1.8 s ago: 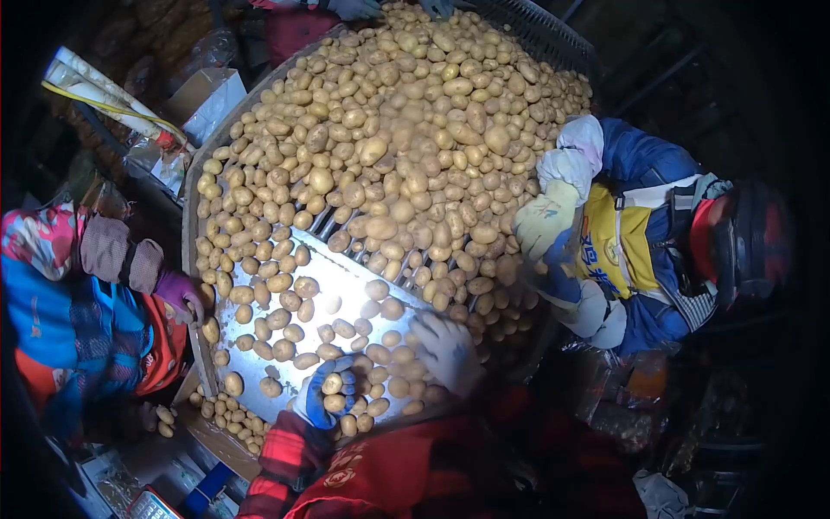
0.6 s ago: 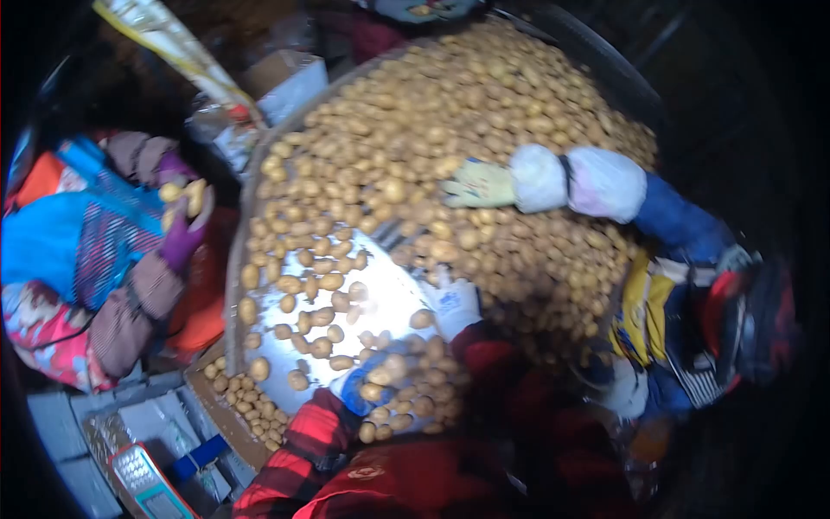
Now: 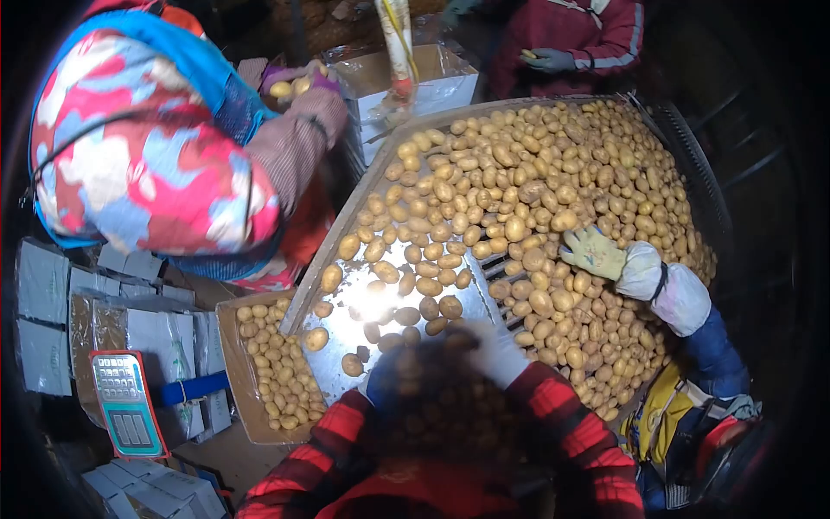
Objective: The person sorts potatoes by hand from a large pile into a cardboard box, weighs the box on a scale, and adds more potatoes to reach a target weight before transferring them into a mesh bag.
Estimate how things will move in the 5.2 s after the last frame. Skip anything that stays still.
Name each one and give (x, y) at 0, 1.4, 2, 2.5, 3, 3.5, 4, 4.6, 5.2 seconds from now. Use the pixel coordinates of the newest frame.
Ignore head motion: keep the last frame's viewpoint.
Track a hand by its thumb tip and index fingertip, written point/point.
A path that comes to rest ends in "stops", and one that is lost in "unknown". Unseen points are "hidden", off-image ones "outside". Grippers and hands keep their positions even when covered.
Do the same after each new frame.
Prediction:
handful of yellow potatoes: (409, 372) (297, 402) hidden hidden hidden hidden hidden hidden hidden
handful of yellow potatoes: hidden hidden hidden hidden hidden (396, 345) (363, 379) hidden hidden
left hand: (422, 367)/(438, 357) (320, 388)/(330, 377) (294, 376)/(302, 376) (433, 351)/(446, 334) (405, 360)/(414, 336) (396, 316)/(417, 316) (363, 358)/(384, 356) (278, 397)/(290, 393) (364, 424)/(374, 412)
right hand: (460, 350)/(452, 326) (343, 353)/(330, 331) (437, 236)/(423, 227) (436, 293)/(418, 272) (438, 285)/(431, 272) (427, 274)/(414, 251) (433, 329)/(419, 309) (427, 448)/(419, 425) (450, 294)/(438, 287)

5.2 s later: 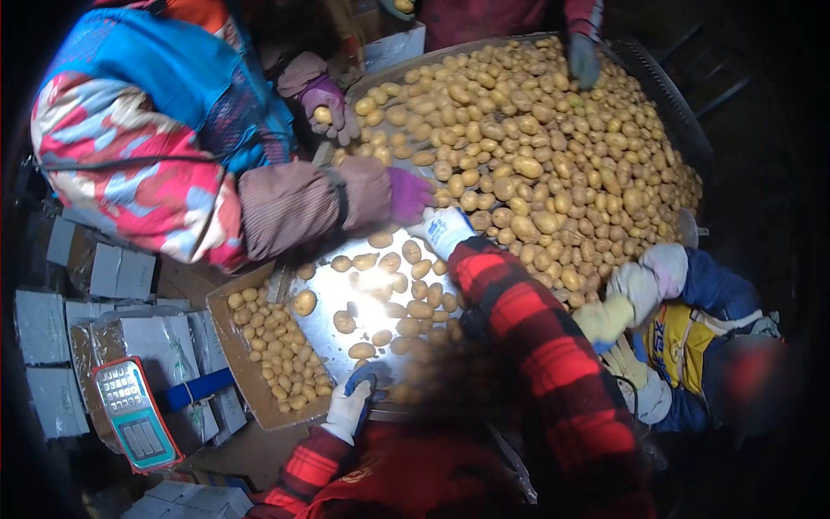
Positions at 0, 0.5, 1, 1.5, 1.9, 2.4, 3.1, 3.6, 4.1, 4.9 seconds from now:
handful of yellow potatoes: hidden (405, 359) (393, 374) (366, 378) (284, 379) hidden hidden hidden hidden hidden
handful of yellow potatoes: hidden hidden hidden hidden hidden hidden hidden hidden (384, 407) (358, 416)
left hand: (367, 380)/(376, 366) (426, 354)/(438, 337) (405, 367)/(418, 351) (368, 365)/(384, 356) (275, 370)/(275, 359) (315, 383)/(315, 369) (277, 386)/(271, 370) (392, 386)/(408, 379) (394, 391)/(412, 381) (371, 403)/(383, 386)
right hand: (430, 234)/(417, 230) (462, 264)/(454, 253) (406, 293)/(398, 278) (403, 297)/(389, 275) (469, 398)/(458, 382) (361, 267)/(351, 259) (385, 377)/(374, 362) (468, 324)/(465, 308) (532, 334)/(539, 314) (512, 360)/(517, 341)

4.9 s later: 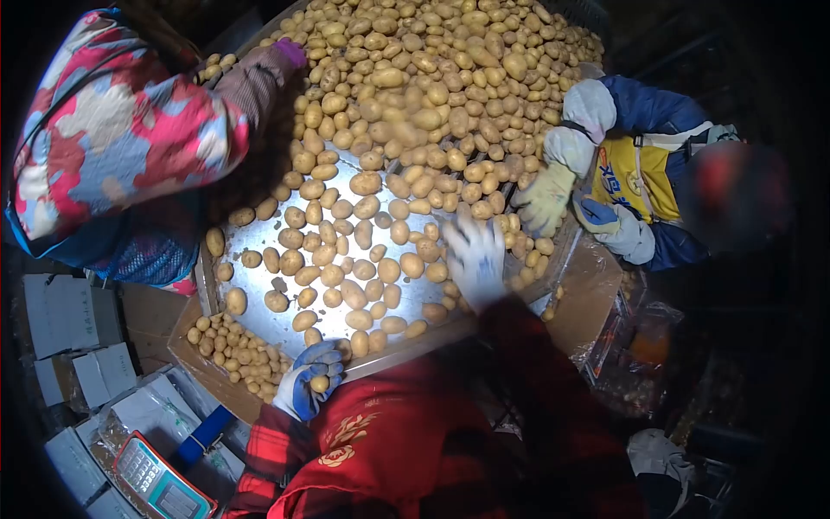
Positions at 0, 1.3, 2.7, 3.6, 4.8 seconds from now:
handful of yellow potatoes: (319, 384) (378, 369) (405, 345) (368, 330) hidden
left hand: (324, 366)/(331, 344) (371, 338)/(393, 346) (415, 342)/(419, 319) (353, 307)/(386, 293) (258, 343)/(271, 329)
right hand: (443, 262)/(438, 241) (442, 349)/(433, 320) (432, 303)/(426, 281) (415, 292)/(403, 267) (477, 245)/(481, 225)

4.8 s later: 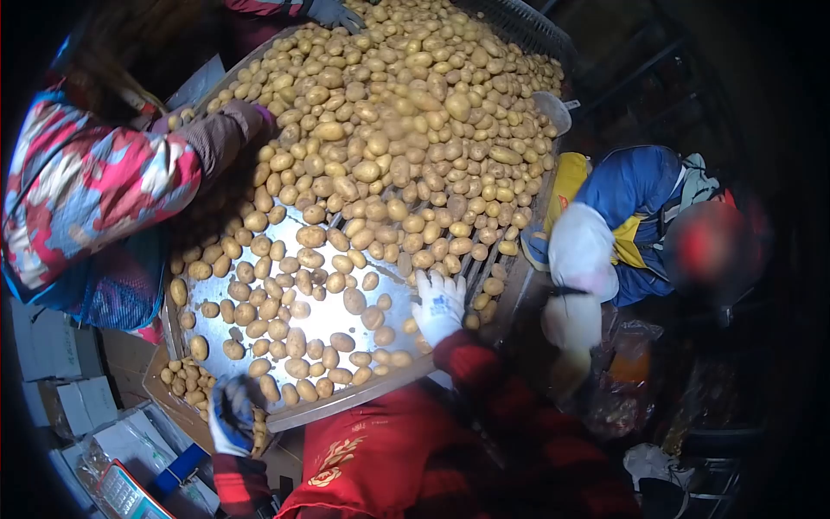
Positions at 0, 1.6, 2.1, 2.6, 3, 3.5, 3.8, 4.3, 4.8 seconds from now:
handful of large yellow potatoes: hidden (364, 364) (370, 358) (390, 340) (372, 347) (370, 346) (359, 342) (362, 339) (334, 319)
left hand: (218, 391)/(229, 378) (372, 341)/(385, 338) (368, 327)/(391, 342) (376, 306)/(411, 317) (377, 320)/(405, 319) (368, 314)/(397, 322) (353, 309)/(383, 314) (354, 301)/(388, 308) (330, 286)/(359, 284)
right hand: (414, 300)/(418, 279) (397, 286)/(394, 284) (477, 305)/(477, 289) (426, 333)/(429, 303) (417, 340)/(413, 314) (433, 316)/(429, 298) (458, 333)/(460, 311) (408, 253)/(405, 226) (403, 235)/(395, 207)

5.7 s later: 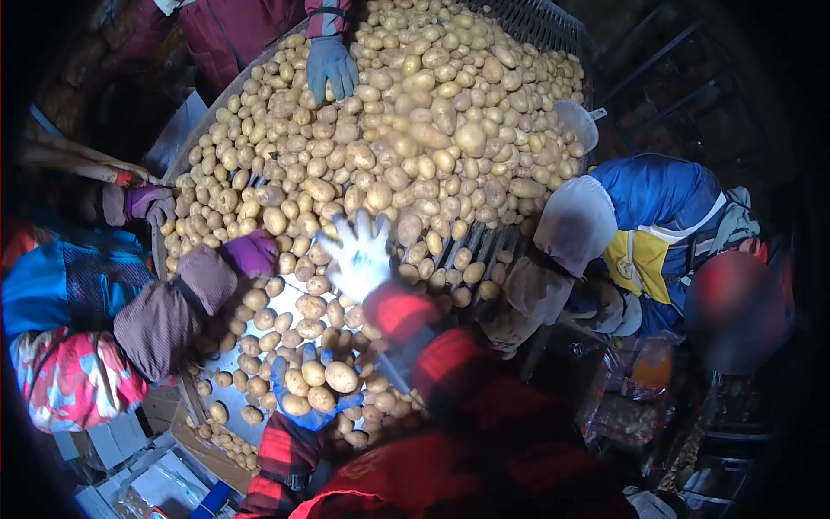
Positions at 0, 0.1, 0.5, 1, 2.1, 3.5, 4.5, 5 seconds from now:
handful of large yellow potatoes: (318, 385) (313, 392) (314, 410) (316, 415) (295, 477) outside outside outside
left hand: (308, 361)/(333, 349) (303, 364)/(329, 353) (296, 376)/(321, 364) (290, 388)/(310, 373) (276, 472)/(274, 455) outside outside outside
right hand: (325, 269)/(322, 233) (334, 300)/(325, 264) (416, 341)/(410, 319) (358, 273)/(347, 264) (334, 465)/(325, 454) (290, 506)/(294, 497) (282, 491)/(270, 484) (277, 493)/(269, 491)

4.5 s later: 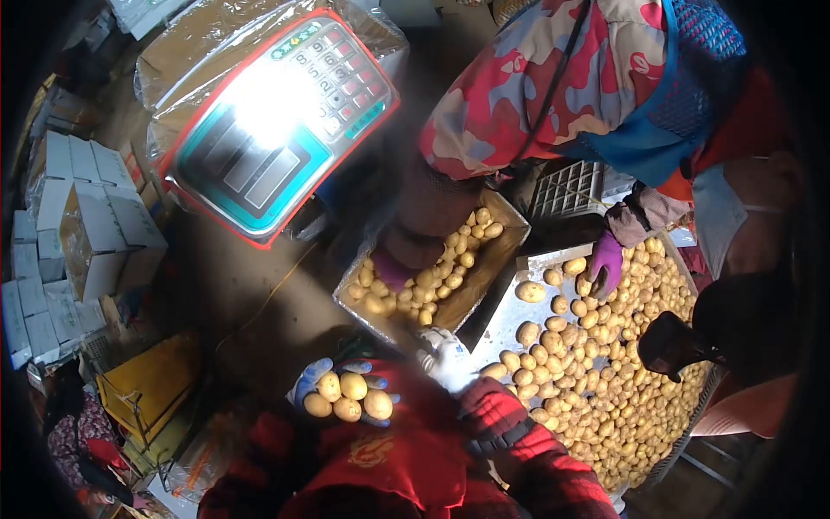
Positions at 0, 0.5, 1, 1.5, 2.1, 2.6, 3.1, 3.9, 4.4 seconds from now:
handful of large yellow potatoes: (346, 396) (377, 394) (325, 388) (337, 382) (339, 384) (342, 375) (365, 389) (381, 404) (340, 384)
left hand: (372, 389)/(368, 385) (401, 386)/(396, 379) (294, 387)/(307, 377) (309, 384)/(325, 376) (309, 372)/(329, 365) (306, 360)/(331, 352) (342, 361)/(372, 364) (404, 395)/(423, 423) (371, 380)/(367, 386)
right hand: (420, 354)/(420, 332) (416, 348)/(407, 328) (372, 294)/(372, 284) (396, 297)/(389, 285) (399, 292)/(401, 284) (427, 205)/(432, 204) (458, 364)/(449, 344) (451, 417)/(455, 394) (402, 336)/(402, 315)

